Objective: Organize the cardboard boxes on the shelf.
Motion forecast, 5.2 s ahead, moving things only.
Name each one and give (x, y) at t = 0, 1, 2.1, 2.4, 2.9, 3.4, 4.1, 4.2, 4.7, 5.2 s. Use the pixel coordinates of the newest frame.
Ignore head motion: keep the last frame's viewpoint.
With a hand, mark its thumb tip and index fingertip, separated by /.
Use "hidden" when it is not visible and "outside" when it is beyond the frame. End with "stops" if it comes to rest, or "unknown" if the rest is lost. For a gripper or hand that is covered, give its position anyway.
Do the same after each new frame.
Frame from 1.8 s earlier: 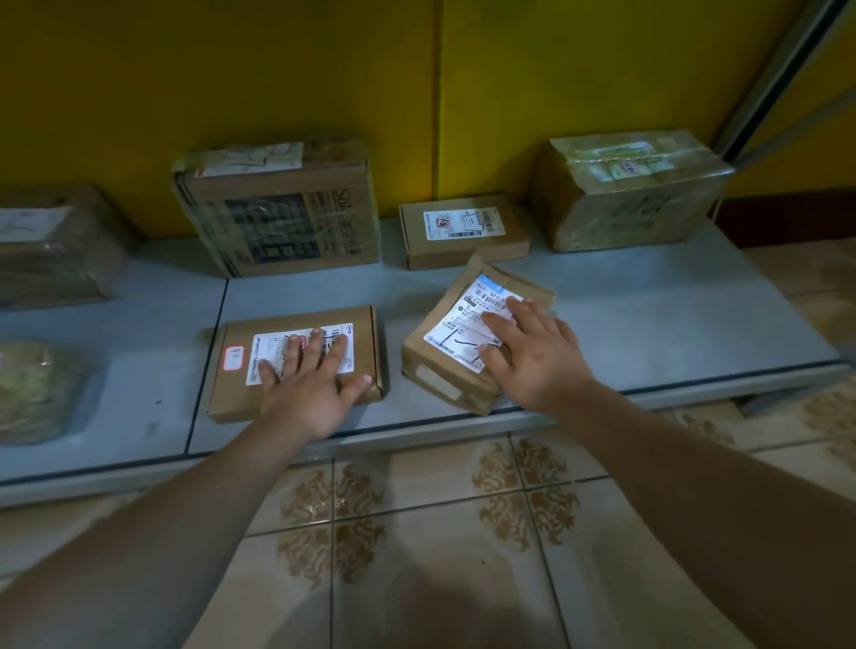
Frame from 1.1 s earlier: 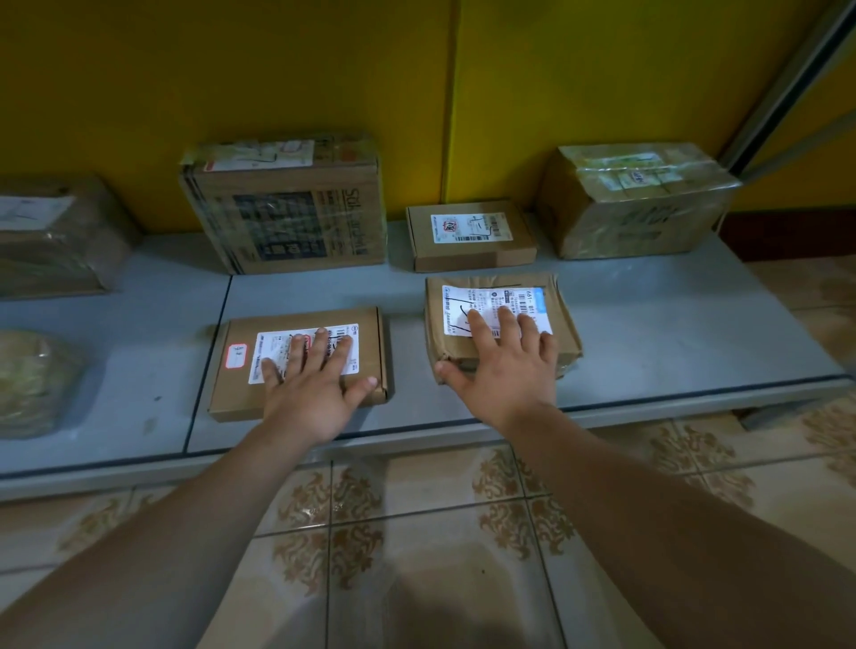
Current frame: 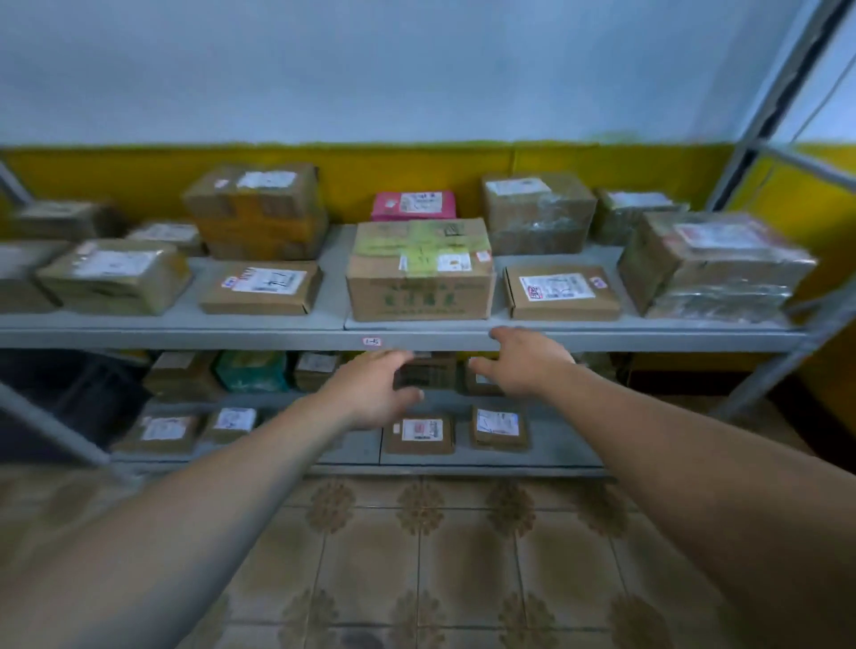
left hand: (425, 390)/(413, 348) outside outside outside (19, 210)/(18, 201) (29, 211)/(25, 202) outside outside outside (55, 272)/(78, 237)
right hand: (470, 357)/(489, 334) outside outside/(40, 199) (18, 212)/(62, 204) (68, 204)/(106, 194) (67, 207)/(107, 195) (41, 217)/(86, 206) (24, 231)/(66, 219) (6, 245)/(50, 228) (110, 252)/(154, 237)

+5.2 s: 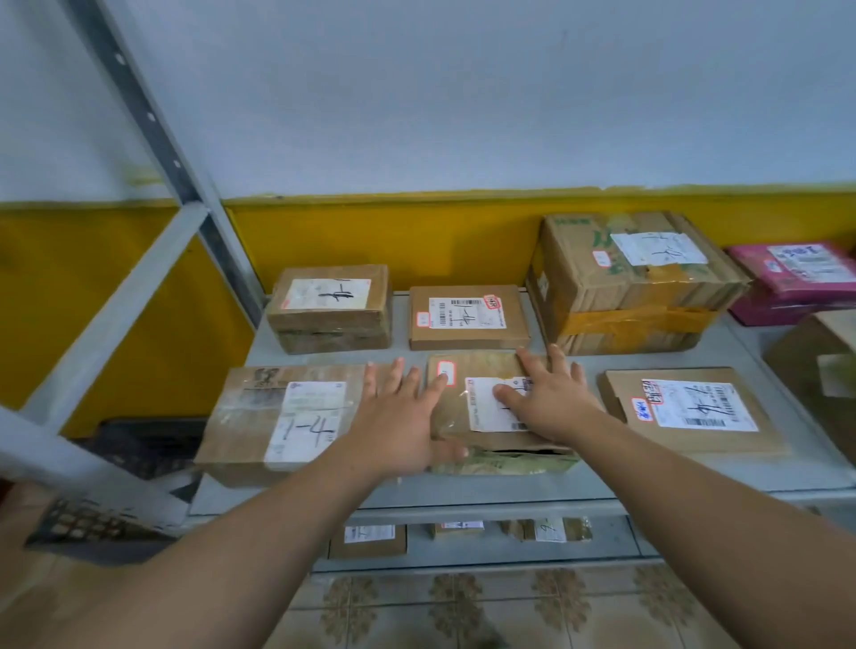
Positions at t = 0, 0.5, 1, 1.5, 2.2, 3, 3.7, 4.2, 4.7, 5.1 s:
large cardboard box with orange tape: (631, 278) (631, 278) (631, 278) (631, 278) (631, 278) (631, 278) (622, 281) (651, 280) stops
left hand: (471, 441)/(444, 363) (499, 464)/(458, 387) (480, 409)/(451, 351) (474, 409)/(447, 352) (665, 445)/(640, 384) (675, 385)/(628, 336) (617, 280)/(560, 257) (643, 289)/(593, 256) (782, 366)/(730, 311) outside
right hand: (494, 383)/(520, 346) (507, 396)/(531, 353) (474, 327)/(485, 293) (474, 330)/(479, 303) (683, 404)/(692, 371) (723, 359)/(735, 318) (680, 259)/(691, 232) (707, 259)/(713, 236) (849, 307)/(855, 274) outside

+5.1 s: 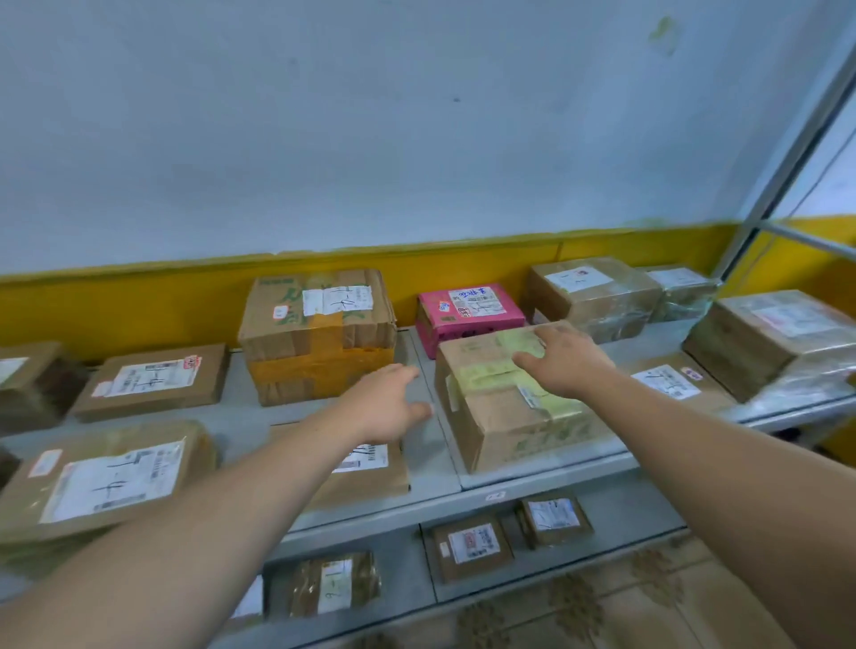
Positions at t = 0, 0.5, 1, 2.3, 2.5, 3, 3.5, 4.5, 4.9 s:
large cardboard box with yellow-green tape: (519, 392) (522, 390) (518, 402) (515, 415) (515, 415) (518, 405) (511, 395) (493, 399) (493, 399)
left hand: (437, 402)/(418, 362) (514, 412)/(464, 375) (504, 421)/(458, 384) (461, 331)/(438, 314) (481, 347)/(439, 327) (503, 409)/(461, 376) (495, 400)/(450, 373) (639, 376)/(599, 345) (619, 391)/(590, 353)
right hand: (515, 352)/(538, 326) (564, 381)/(570, 353) (562, 392)/(570, 366) (500, 310)/(503, 291) (521, 322)/(521, 309) (569, 378)/(574, 351) (557, 365)/(558, 340) (683, 357)/(685, 338) (673, 404)/(658, 373)

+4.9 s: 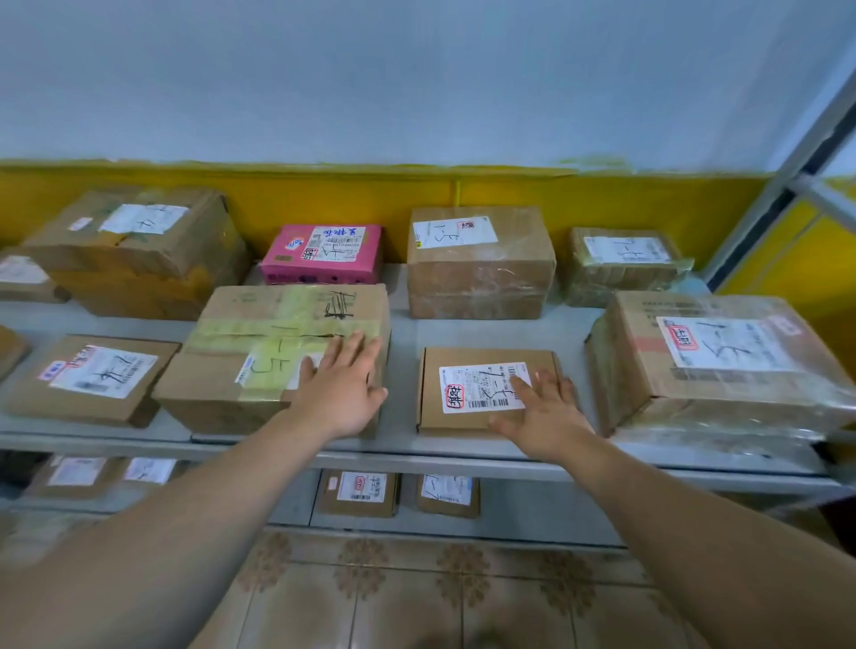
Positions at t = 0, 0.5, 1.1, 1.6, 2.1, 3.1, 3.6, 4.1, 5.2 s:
large clear-taped cardboard box marked 1-5: (716, 364) (716, 364) (716, 364) (716, 364) (716, 364) (693, 379) (742, 366) stops
left hand: (385, 383)/(376, 328) (394, 325)/(375, 300) (429, 268)/(408, 232) (384, 335)/(367, 291) (542, 354)/(514, 298) (702, 375)/(644, 329) (645, 294)/(599, 263) (617, 267)/(570, 244) (629, 275)/(603, 250)
right hand: (487, 415)/(514, 372) (501, 292)/(534, 259) (496, 252)/(516, 227) (517, 281)/(546, 246) (672, 313)/(705, 282) (767, 342)/(784, 305) (708, 263)/(730, 241) (649, 250)/(656, 237) (668, 257)/(675, 244)

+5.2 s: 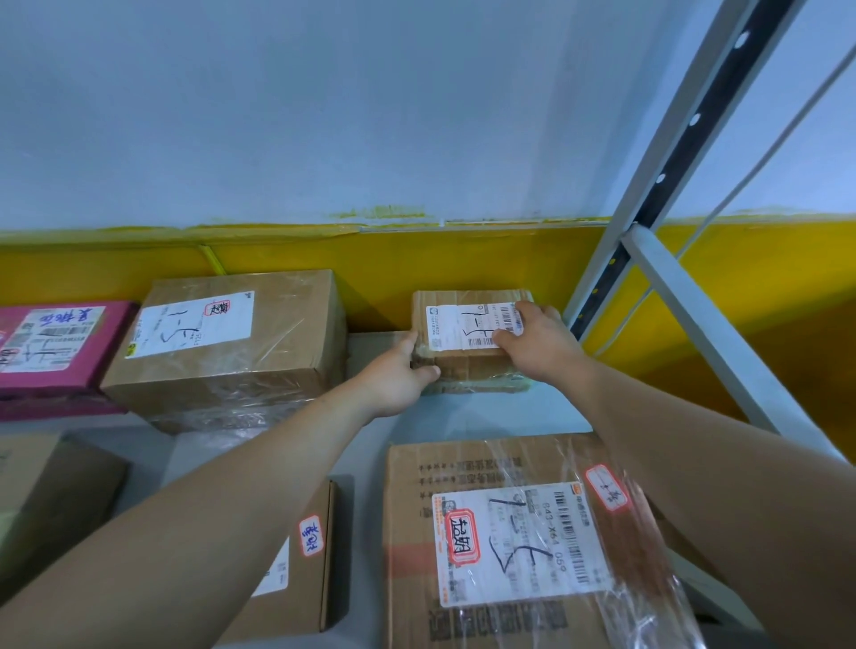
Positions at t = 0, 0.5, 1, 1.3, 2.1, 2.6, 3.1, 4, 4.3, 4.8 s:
small cardboard box with blue-and-white label: (314, 589) (314, 589) (314, 589) (314, 589) (314, 589) (314, 589) (319, 573) (331, 570) (332, 573) (331, 577)
small tape-wrapped cardboard box marked 1-5: (472, 337) (470, 337) (495, 310) (495, 310) (495, 310) hidden hidden hidden hidden hidden
left hand: (436, 365)/(416, 324) (429, 363)/(414, 319) (187, 552)/(188, 443) outside outside outside (292, 584)/(281, 561) (242, 595)/(222, 566) (238, 604)/(225, 575) (236, 603)/(228, 576)
right hand: (497, 327)/(511, 304) (490, 320)/(514, 293) (301, 354)/(353, 299) outside outside outside/(298, 615) (336, 579)/(355, 546) (315, 581)/(328, 545) (313, 595)/(331, 560) (310, 594)/(336, 566)

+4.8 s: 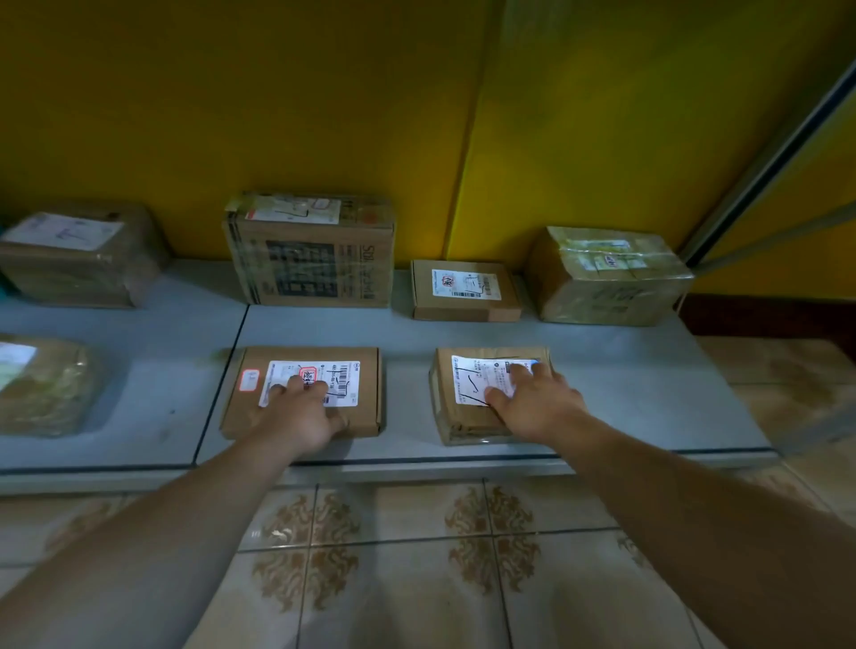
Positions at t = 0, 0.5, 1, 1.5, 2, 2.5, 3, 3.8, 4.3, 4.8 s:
glossy taped cardboard box with yellowish label: (609, 274) (609, 274) (609, 274) (609, 274) (609, 274) (609, 274) (605, 275) (634, 279) (630, 274) hidden
left hand: (348, 412)/(325, 383) (363, 372)/(333, 339) (361, 374)/(334, 340) (357, 377)/(325, 341) (357, 378)/(327, 341) (494, 323)/(469, 284) (573, 281)/(538, 263) (585, 294)/(565, 262) (361, 332)/(339, 288) outside
right hand: (488, 385)/(512, 362) (459, 321)/(473, 290) (451, 304)/(461, 280) (367, 239)/(367, 209) (378, 251)/(388, 207) (566, 269)/(583, 245) (650, 258)/(666, 246) (645, 269)/(652, 257) (429, 268)/(439, 249) outside/(40, 269)

